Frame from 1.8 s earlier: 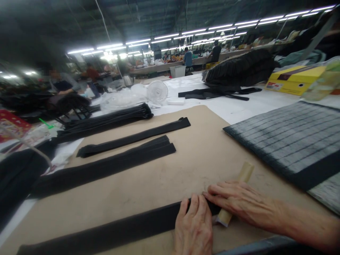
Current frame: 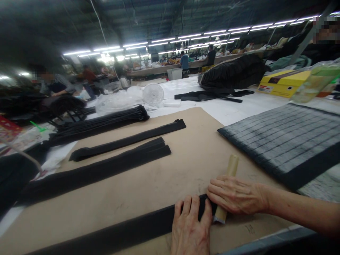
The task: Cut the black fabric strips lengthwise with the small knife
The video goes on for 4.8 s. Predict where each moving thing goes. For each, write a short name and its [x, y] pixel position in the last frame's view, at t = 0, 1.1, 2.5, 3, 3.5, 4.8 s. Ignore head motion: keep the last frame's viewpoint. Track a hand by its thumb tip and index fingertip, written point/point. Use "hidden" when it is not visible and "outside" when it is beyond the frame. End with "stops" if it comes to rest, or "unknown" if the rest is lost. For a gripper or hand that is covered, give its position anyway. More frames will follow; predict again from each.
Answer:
flat bamboo knife: [227, 189] [237, 191] [240, 200] [217, 151] [203, 122] hidden
folded black fabric strip: [127, 232] [127, 232] [125, 234] [133, 189] [138, 162] hidden
left hand: [207, 213]/[209, 199] [210, 210]/[208, 195] [168, 220]/[172, 202] unknown
right hand: [215, 197]/[217, 201] [222, 195]/[215, 198] [229, 202]/[203, 199] unknown

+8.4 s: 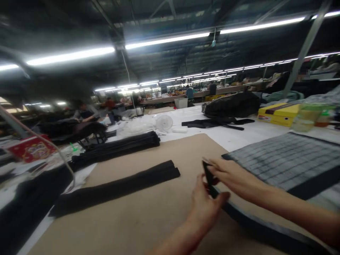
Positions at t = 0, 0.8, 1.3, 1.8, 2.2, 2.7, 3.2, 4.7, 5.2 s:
flat bamboo knife: hidden [198, 228] [186, 203] [178, 186] [173, 176] [168, 178] [169, 173] hidden hidden
black fabric strip with gray edge: [255, 227] [161, 183] [163, 227] [160, 215] stops
plain black fabric strip: hidden hidden hidden [128, 182] [124, 186] [128, 187] [128, 186] [163, 219] [162, 223]
left hand: [230, 197]/[210, 175] [137, 153]/[133, 150] [92, 225]/[84, 225] [127, 199]/[131, 191] [144, 182]/[142, 178] [147, 185]/[145, 182] [148, 182]/[148, 177] [111, 219]/[102, 225] [113, 226]/[101, 230]

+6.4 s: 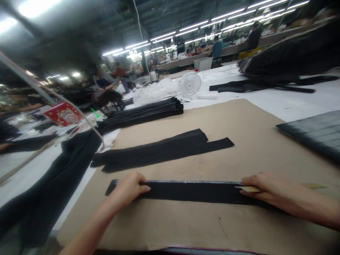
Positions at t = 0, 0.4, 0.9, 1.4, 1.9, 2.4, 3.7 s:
flat bamboo knife: [279, 188] [276, 188] [274, 190] [290, 183] [295, 183] [333, 189] [325, 220]
plain black fabric strip: [194, 193] [190, 192] [203, 192] [207, 195] [217, 195] [235, 195] [212, 194]
left hand: [148, 189]/[141, 191] [151, 189]/[141, 192] [145, 184]/[160, 172] [213, 208]/[228, 197] [221, 214]/[236, 198] [237, 221]/[238, 202] [262, 234]/[260, 203]
right hand: [242, 189]/[251, 196] [252, 192]/[253, 198] [260, 196]/[254, 197] [256, 197]/[267, 192] [265, 195]/[271, 193] [286, 198]/[292, 194] [309, 221]/[265, 201]

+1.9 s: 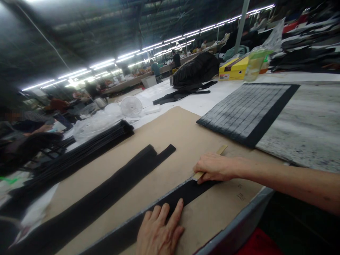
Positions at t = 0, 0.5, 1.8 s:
flat bamboo knife: [210, 163] [225, 158] [227, 183]
plain black fabric strip: [154, 215] [165, 207] [140, 224]
left hand: [177, 223]/[181, 200] [187, 222]/[185, 202] [204, 221]/[196, 193]
right hand: [200, 182]/[203, 178] [210, 177]/[213, 171] [224, 188]/[200, 189]

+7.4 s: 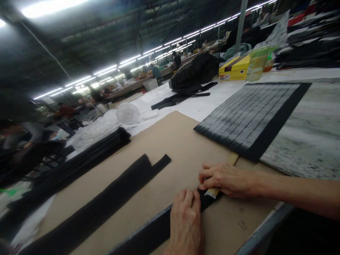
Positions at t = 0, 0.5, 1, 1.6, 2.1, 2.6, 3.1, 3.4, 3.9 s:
flat bamboo knife: [222, 176] [219, 169] [224, 172] [222, 170] [226, 161] [207, 158] [200, 167] [204, 166] [209, 166]
left hand: [195, 206]/[201, 194] [194, 198]/[202, 189] [200, 202]/[204, 189] [202, 202]/[204, 192] [206, 203]/[204, 189] [203, 217]/[199, 200] [213, 224]/[197, 203] [214, 220]/[197, 202] [215, 227]/[195, 203]
right hand: [215, 185]/[207, 195] [209, 185]/[202, 183] [221, 182]/[212, 191] [208, 183]/[211, 186] [201, 171]/[191, 167] [196, 184]/[190, 186] [192, 188]/[198, 193] [194, 181]/[191, 189] [198, 188]/[200, 192]

